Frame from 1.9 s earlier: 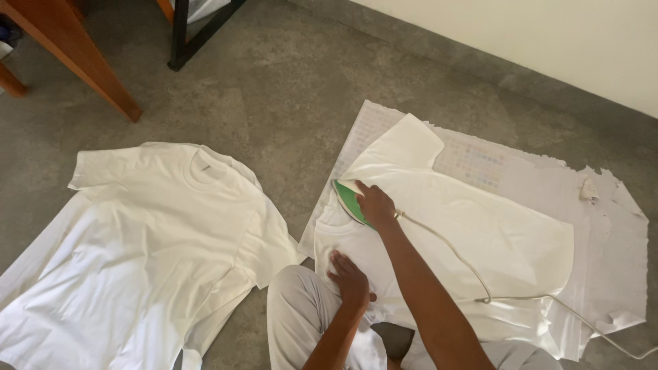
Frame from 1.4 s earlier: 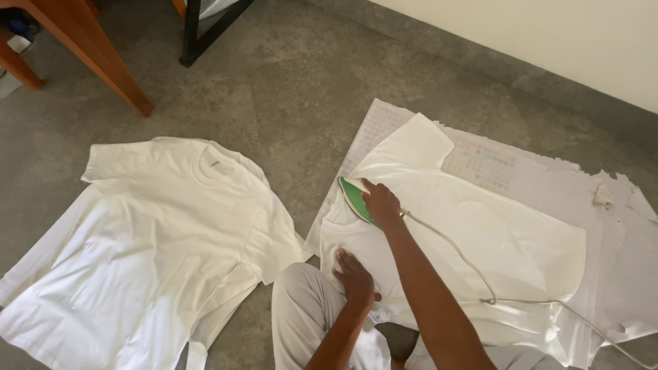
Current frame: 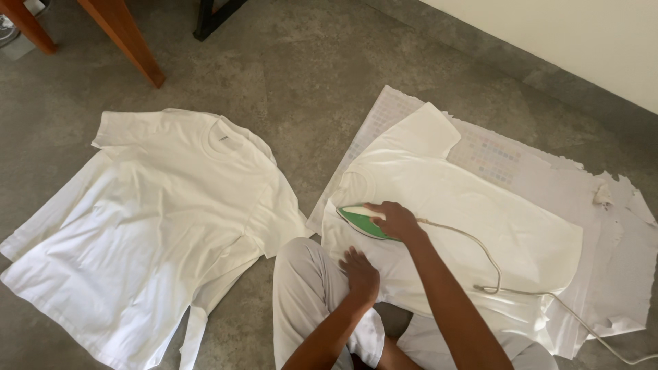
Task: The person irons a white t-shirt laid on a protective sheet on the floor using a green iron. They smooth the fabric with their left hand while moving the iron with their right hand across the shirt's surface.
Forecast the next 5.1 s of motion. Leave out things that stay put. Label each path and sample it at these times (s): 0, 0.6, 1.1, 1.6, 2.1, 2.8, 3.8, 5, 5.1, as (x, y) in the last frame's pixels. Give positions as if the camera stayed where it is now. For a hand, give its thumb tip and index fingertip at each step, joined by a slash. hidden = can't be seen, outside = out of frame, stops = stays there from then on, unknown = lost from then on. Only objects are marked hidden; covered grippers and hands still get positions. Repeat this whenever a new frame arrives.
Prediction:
green and white iron: (370, 222) (356, 215) (348, 215) (356, 219) (386, 211) (463, 236) (453, 261) (527, 287) (508, 287)
left hand: (375, 282)/(360, 255) (378, 287)/(365, 258) (380, 288)/(365, 258) (381, 287)/(365, 256) (380, 289)/(365, 260) (380, 292)/(364, 262) (347, 237)/(337, 214) stops
right hand: (372, 217)/(366, 203) (361, 214)/(356, 199) (351, 212)/(343, 197) (358, 215)/(350, 201) (390, 203)/(389, 188) (474, 231)/(470, 216) (450, 260)/(450, 248) (530, 285)/(526, 273) (506, 288)/(500, 274)

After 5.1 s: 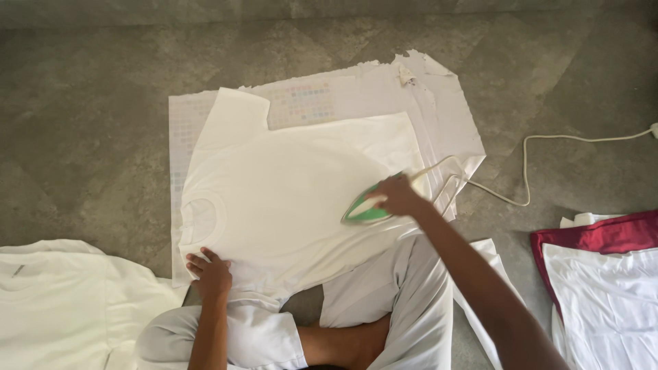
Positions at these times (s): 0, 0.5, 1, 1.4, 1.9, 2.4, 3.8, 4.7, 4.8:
green and white iron: (375, 203) (390, 187) (358, 207) (400, 169) (427, 158) (447, 142) (460, 126) (388, 157) (379, 161)
white t-shirt: (300, 197) (300, 197) (301, 199) (297, 189) (304, 169) (295, 179) (305, 158) (305, 152) (300, 155)
left hand: (228, 261)/(202, 248) (216, 256)/(184, 248) (195, 244)/(191, 247) (181, 197)/(182, 201) (236, 180)/(229, 166) (375, 135)/(375, 119) (415, 191)/(416, 172) (235, 212)/(227, 229) (233, 216)/(227, 216)
right hand: (374, 206)/(364, 197) (391, 182)/(385, 173) (360, 208)/(352, 198) (400, 162)/(398, 146) (430, 149)/(429, 135) (455, 143)/(450, 127) (471, 125)/(467, 110) (392, 145)/(389, 133) (384, 149)/(380, 137)

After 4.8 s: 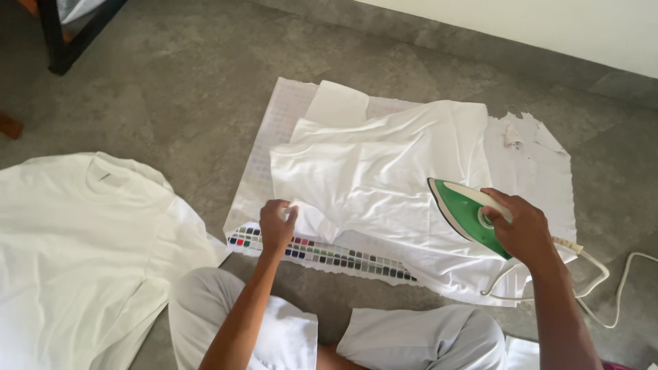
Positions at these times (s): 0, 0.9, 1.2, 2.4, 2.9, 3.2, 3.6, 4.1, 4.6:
green and white iron: (472, 216) (430, 220) (379, 200) (451, 241) (468, 225) (475, 225) (477, 217) (466, 186) (475, 184)
white t-shirt: (383, 175) (382, 180) (379, 172) (384, 179) (370, 174) (370, 174) (376, 169) (387, 167) (380, 173)
left hand: (295, 206)/(289, 204) (279, 160)/(274, 160) (272, 158)/(269, 159) (334, 153)/(336, 136) (463, 167)/(491, 158) (481, 152)/(491, 154) (492, 155)/(519, 151) (319, 142)/(319, 124) (287, 147)/(280, 143)
right hand: (485, 206)/(483, 191) (433, 214)/(428, 201) (384, 196)/(381, 186) (452, 248)/(446, 232) (468, 237)/(465, 219) (473, 237)/(472, 218) (474, 230)/(470, 211) (472, 182)/(471, 171) (483, 176)/(481, 166)

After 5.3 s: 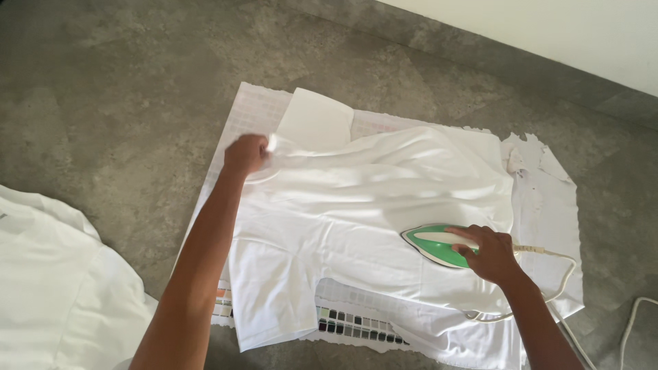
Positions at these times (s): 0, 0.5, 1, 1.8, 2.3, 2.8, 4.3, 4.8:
green and white iron: (443, 246) (442, 245) (341, 242) (371, 268) (481, 287) (482, 304) (392, 264) (371, 239)
left hand: (268, 153)/(266, 149) (260, 114)/(248, 80) (302, 302)/(281, 251) (300, 345)/(309, 299) (300, 342)/(306, 300) (300, 342)/(306, 300) (301, 341)/(307, 297) (230, 283)/(228, 260)
right hand: (453, 247)/(447, 230) (456, 246)/(445, 231) (341, 237)/(339, 220) (374, 266)/(370, 248) (489, 289)/(480, 268) (492, 310)/(477, 288) (395, 248)/(399, 233) (372, 222)/(379, 210)

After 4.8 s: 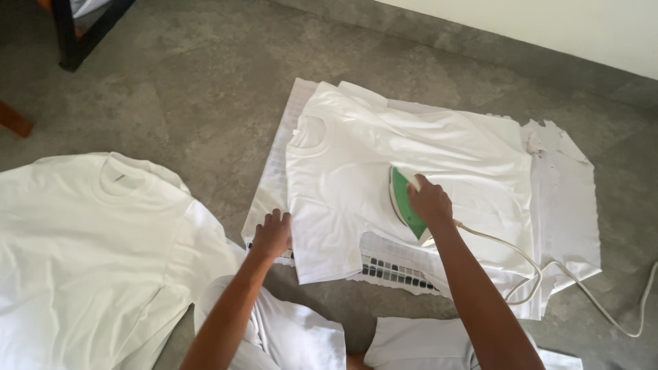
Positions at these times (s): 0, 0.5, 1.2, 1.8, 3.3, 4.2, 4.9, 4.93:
green and white iron: (409, 201) (379, 201) (333, 186) (308, 182) (410, 237) (324, 236) (323, 228) (322, 226)
left hand: (289, 240)/(287, 221) (278, 261)/(282, 254) (296, 279)/(299, 273) (300, 281)/(298, 275) (306, 149)/(296, 155) (285, 266)/(279, 221) (281, 253)/(266, 217) (281, 258)/(270, 220)
right hand: (411, 186)/(416, 178) (374, 184)/(381, 175) (326, 175)/(330, 165) (296, 171)/(300, 161) (408, 226)/(407, 212) (317, 232)/(312, 218) (317, 218)/(323, 206) (317, 217)/(324, 205)

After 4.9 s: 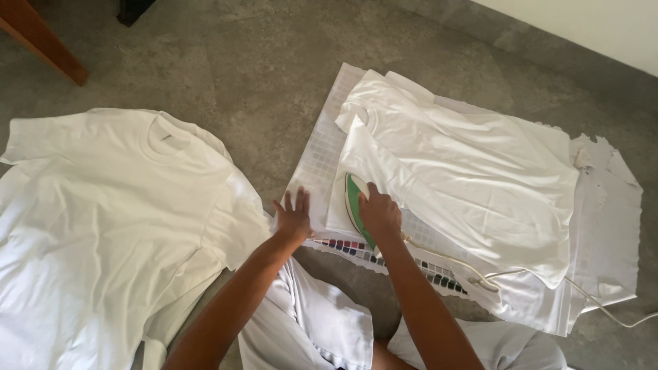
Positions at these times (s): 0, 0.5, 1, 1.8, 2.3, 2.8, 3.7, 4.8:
green and white iron: (361, 208) (352, 190) (354, 190) (369, 230) (503, 251) (482, 237) (429, 223) (365, 185)
white t-shirt: (454, 174) (454, 174) (454, 174) (450, 182) (445, 172) (441, 177) stops
left hand: (313, 234)/(307, 195) (324, 257)/(333, 227) (326, 255)/(334, 226) (328, 239)/(328, 221) (336, 217)/(325, 214) (332, 271)/(319, 261) (344, 258)/(332, 212) (341, 259)/(331, 216)
right hand: (358, 198)/(364, 188) (349, 175)/(356, 167) (349, 175)/(357, 166) (363, 211)/(370, 202) (498, 230)/(503, 215) (480, 220)/(478, 206) (426, 216)/(421, 202) (364, 174)/(366, 163)

